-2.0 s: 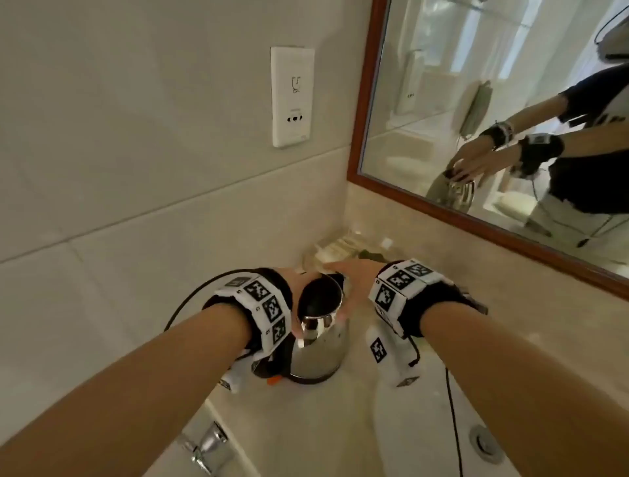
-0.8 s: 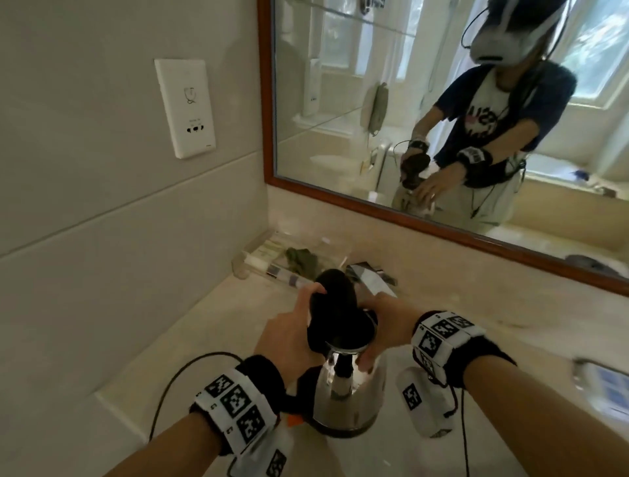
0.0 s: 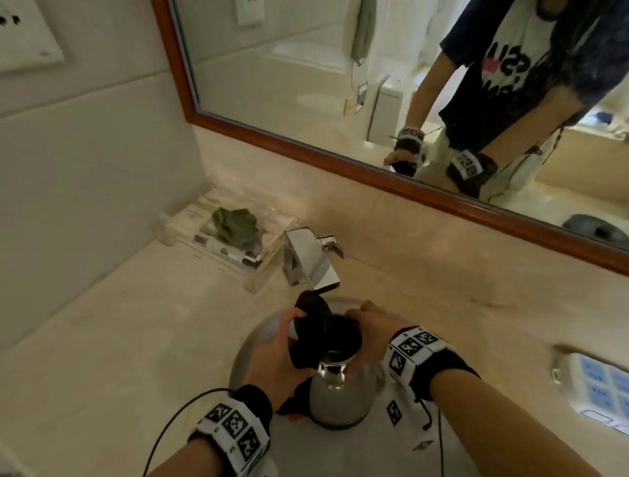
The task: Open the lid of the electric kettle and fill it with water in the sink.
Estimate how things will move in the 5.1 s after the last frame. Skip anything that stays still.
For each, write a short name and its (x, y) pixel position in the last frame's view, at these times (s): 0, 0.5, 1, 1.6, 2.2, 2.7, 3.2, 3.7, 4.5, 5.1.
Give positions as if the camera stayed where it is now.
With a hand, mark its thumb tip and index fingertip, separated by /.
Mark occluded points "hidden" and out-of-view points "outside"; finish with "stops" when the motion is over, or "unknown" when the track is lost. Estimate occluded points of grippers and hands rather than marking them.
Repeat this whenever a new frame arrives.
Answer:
steel electric kettle with black lid: (339, 376) (346, 359) (342, 356) (341, 360) stops
left hand: (317, 360)/(306, 309) (318, 358)/(303, 312) (311, 353)/(292, 301) stops
right hand: (340, 383)/(340, 332) (339, 250)/(335, 236) (349, 257)/(343, 252) (352, 365)/(323, 300) stops

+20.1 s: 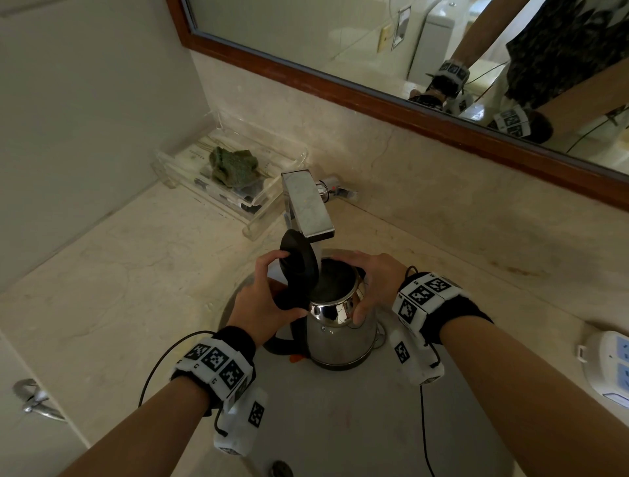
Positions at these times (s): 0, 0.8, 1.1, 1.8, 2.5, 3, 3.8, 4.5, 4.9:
right hand: (352, 322)/(326, 254) (352, 323)/(324, 255) (351, 323)/(325, 255) (352, 323)/(325, 255) (352, 323)/(326, 255) (353, 324)/(327, 256) (353, 324)/(328, 257) (345, 309)/(341, 245) (355, 237)/(350, 199)

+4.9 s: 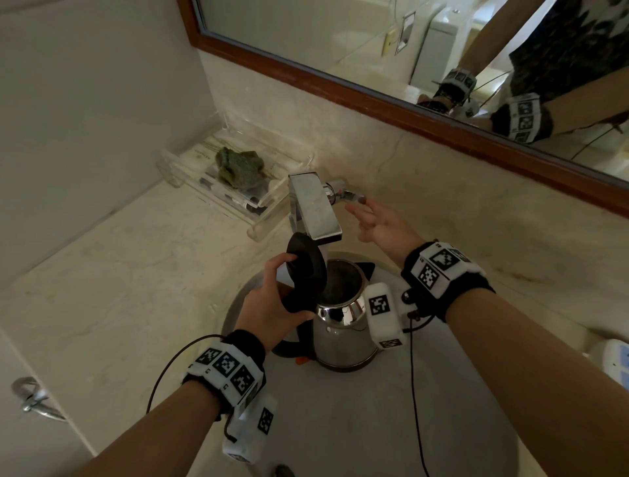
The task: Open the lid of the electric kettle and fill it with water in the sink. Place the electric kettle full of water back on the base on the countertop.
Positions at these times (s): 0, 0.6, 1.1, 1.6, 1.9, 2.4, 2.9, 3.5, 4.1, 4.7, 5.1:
steel electric kettle with black lid: (340, 318) (341, 319) (337, 320) (338, 319) (337, 319) (342, 328) outside hidden outside hidden hidden
left hand: (314, 311)/(294, 255) (314, 312)/(294, 254) (306, 324)/(303, 262) (311, 324)/(327, 268) (310, 319)/(330, 266) (320, 314)/(356, 263) outside unknown
right hand: (362, 240)/(356, 202) (361, 334)/(355, 253) (346, 334)/(340, 266) (350, 338)/(344, 270) (349, 343)/(348, 276) (352, 350)/(377, 278) outside unknown

